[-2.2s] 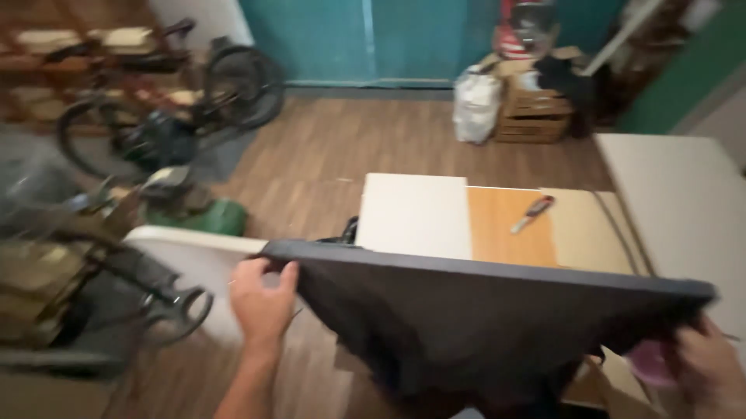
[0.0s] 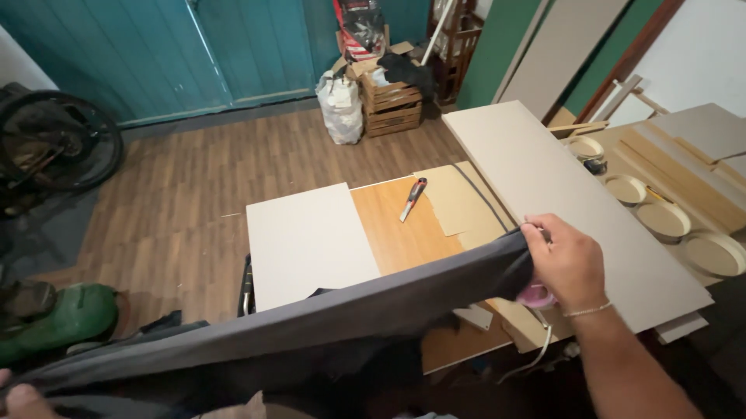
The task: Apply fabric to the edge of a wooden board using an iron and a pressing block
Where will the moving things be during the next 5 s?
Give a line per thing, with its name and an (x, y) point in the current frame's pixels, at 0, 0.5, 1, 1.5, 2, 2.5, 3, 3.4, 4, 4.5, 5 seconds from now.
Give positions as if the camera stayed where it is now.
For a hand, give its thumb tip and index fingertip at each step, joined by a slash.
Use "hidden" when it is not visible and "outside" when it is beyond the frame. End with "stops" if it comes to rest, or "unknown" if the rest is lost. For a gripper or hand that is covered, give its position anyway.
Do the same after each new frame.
dark grey fabric: (280, 343) (225, 353) (169, 363) (129, 373) (114, 385) (142, 364) (159, 357) (129, 376) (126, 386) (58, 402) (48, 397)
long beige wooden board: (280, 349) (300, 333) (317, 316) (299, 323) (313, 315) (332, 307) (341, 305) (327, 313) (300, 320) (274, 329) (266, 326)
small white pressing block: (473, 317) (473, 317) (473, 317) (473, 317) (473, 317) (491, 340) (506, 360) (483, 240) (465, 234) (441, 240) (324, 268)
right hand: (528, 229)/(526, 221) (512, 226)/(516, 231) (508, 210)/(511, 212) (507, 208)/(509, 213) (505, 257)/(505, 256) (471, 319)/(469, 312) (498, 358)/(491, 352) (475, 267)/(475, 223) (489, 253)/(472, 235) (448, 259)/(450, 236) (336, 289)/(330, 256)

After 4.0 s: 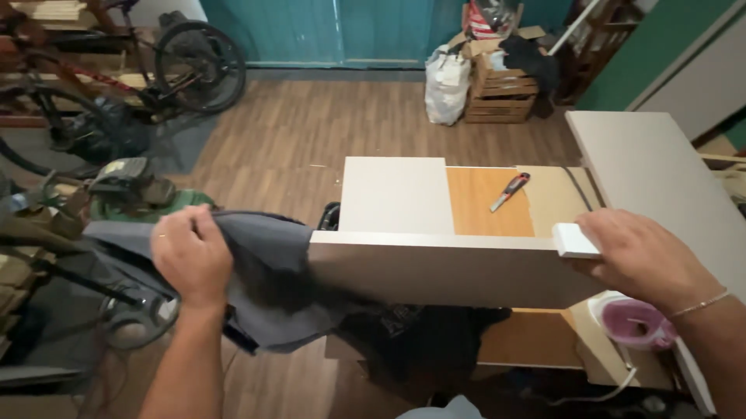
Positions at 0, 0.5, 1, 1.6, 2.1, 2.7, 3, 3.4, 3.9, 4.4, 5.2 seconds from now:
dark grey fabric: (239, 274) (197, 266) (188, 260) (186, 250) (275, 243) (269, 249) (265, 247) (266, 249) (184, 251) (172, 255) (186, 255)
long beige wooden board: (385, 270) (365, 269) (357, 264) (362, 261) (379, 265) (365, 265) (361, 264) (352, 259) (330, 255) (328, 259) (344, 261)
small white pressing block: (577, 240) (547, 238) (422, 229) (318, 227) (498, 237) (631, 245) (628, 242) (590, 236) (492, 228) (376, 223) (392, 224)
left hand: (199, 207)/(201, 215) (272, 229)/(253, 236) (273, 223)/(257, 232) (269, 213)/(255, 231) (262, 219)/(254, 239) (255, 221)/(247, 247) (251, 217)/(249, 237) (261, 215)/(248, 236) (260, 208)/(246, 231) (264, 215)/(250, 224) (265, 212)/(253, 228)
right hand: (597, 268)/(582, 243) (545, 260)/(556, 238) (424, 253)/(428, 220) (320, 256)/(327, 219) (488, 264)/(505, 229) (616, 272)/(623, 240) (609, 274)/(626, 246) (583, 264)/(592, 242) (492, 254)/(501, 228) (386, 245)/(382, 212) (408, 249)/(395, 207)

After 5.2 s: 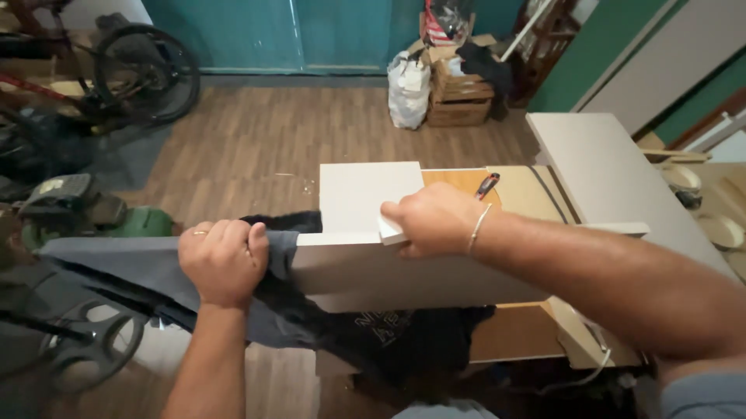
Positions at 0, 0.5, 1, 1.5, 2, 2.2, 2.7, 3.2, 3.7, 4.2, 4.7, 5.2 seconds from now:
dark grey fabric: (175, 279) (189, 283) (225, 281) (264, 280) (263, 275) (259, 283) (192, 284) (182, 267) (171, 271) (171, 274) (176, 275) (193, 284)
long beige wooden board: (344, 271) (352, 272) (359, 272) (362, 270) (360, 269) (359, 269) (355, 271) (349, 264) (350, 265) (356, 271) (354, 268) (346, 270)
small white pressing block: (392, 230) (484, 232) (560, 228) (617, 225) (705, 216) (683, 198) (610, 231) (542, 226) (412, 230) (306, 237) (425, 230) (541, 232)
right hand: (408, 254)/(391, 214) (491, 252)/(495, 225) (572, 247)/(568, 220) (617, 251)/(626, 219) (714, 242)/(712, 223) (660, 222)/(670, 194) (596, 256)/(618, 234) (529, 258)/(543, 221) (407, 253)/(420, 225) (313, 264)/(317, 224) (438, 243)/(434, 220) (539, 250)/(557, 232)

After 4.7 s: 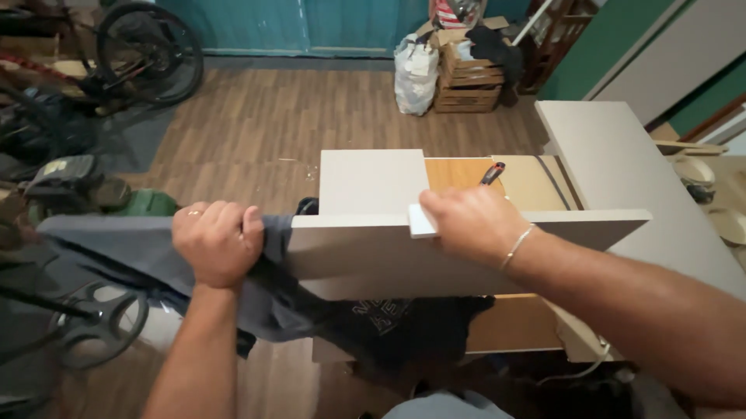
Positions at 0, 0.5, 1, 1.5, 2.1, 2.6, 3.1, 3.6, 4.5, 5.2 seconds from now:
dark grey fabric: (169, 262) (185, 272) (185, 270) (164, 277) (161, 271) (254, 272) (255, 248) (245, 249) (255, 284) (195, 274)
small white pressing block: (423, 221) (543, 225) (602, 228) (475, 229) (342, 218) (367, 225) (525, 226) (589, 228) (530, 321) (514, 312)
left hand: (252, 210)/(240, 229) (247, 211)/(237, 235) (241, 215)/(238, 236) (251, 223)/(236, 240) (247, 215)/(232, 235) (238, 216)/(239, 238) (232, 218)/(231, 236) (226, 218)/(222, 244) (230, 216)/(226, 240) (236, 251)/(212, 223)
right hand: (436, 234)/(433, 211) (540, 244)/(560, 226) (586, 260)/(585, 213) (460, 257)/(484, 226) (338, 255)/(358, 211) (353, 261)/(381, 218) (503, 254)/(540, 228) (572, 259)/(603, 230) (518, 338)/(527, 311) (504, 290)/(523, 253)

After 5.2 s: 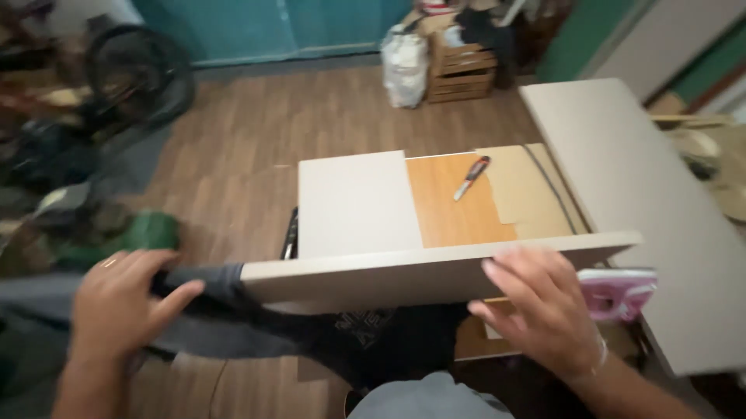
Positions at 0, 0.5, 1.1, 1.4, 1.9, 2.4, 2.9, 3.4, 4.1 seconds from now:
dark grey fabric: (157, 314) (180, 303) (206, 293) (250, 294) (279, 300) (270, 297) (263, 304) (351, 280) (325, 288)
long beige wooden board: (315, 289) (330, 284) (350, 256) (378, 257) (415, 249) (411, 232) (390, 242) (400, 252) (427, 247)
left hand: (199, 285)/(173, 259) (146, 291)/(115, 272) (157, 296)/(109, 295) (227, 300)/(171, 309) (279, 292)/(215, 304) (261, 276)/(231, 268) (247, 275)/(234, 266) (254, 284)/(235, 270) (215, 296)/(205, 289)
right hand: (472, 309)/(487, 270) (461, 271)/(465, 254) (501, 218)/(512, 215) (519, 208)/(542, 194) (542, 194)/(559, 178) (342, 295)/(343, 265) (330, 267)/(340, 277) (531, 234)/(519, 195) (398, 235)/(401, 221)

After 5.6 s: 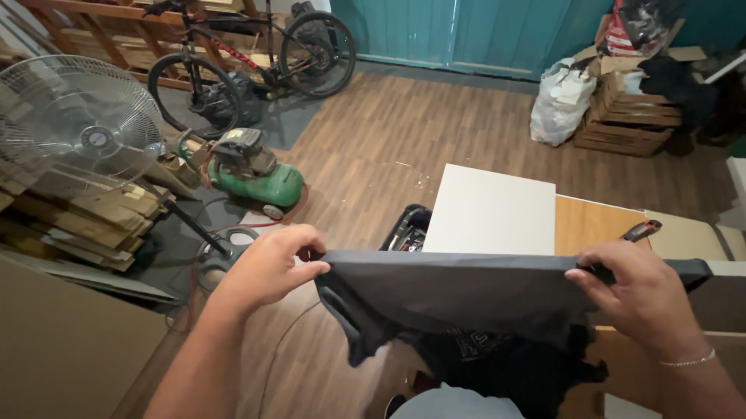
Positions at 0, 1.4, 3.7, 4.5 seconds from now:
dark grey fabric: (460, 297) (489, 290) (559, 278) (541, 281)
long beige wooden board: (571, 297) (618, 293) (674, 282) (668, 292)
left hand: (324, 268)/(318, 260) (532, 262)/(522, 248) (514, 256)/(497, 229) (536, 262)/(516, 248)
right hand: (572, 275)/(585, 264) (564, 262)/(570, 249) outside outside

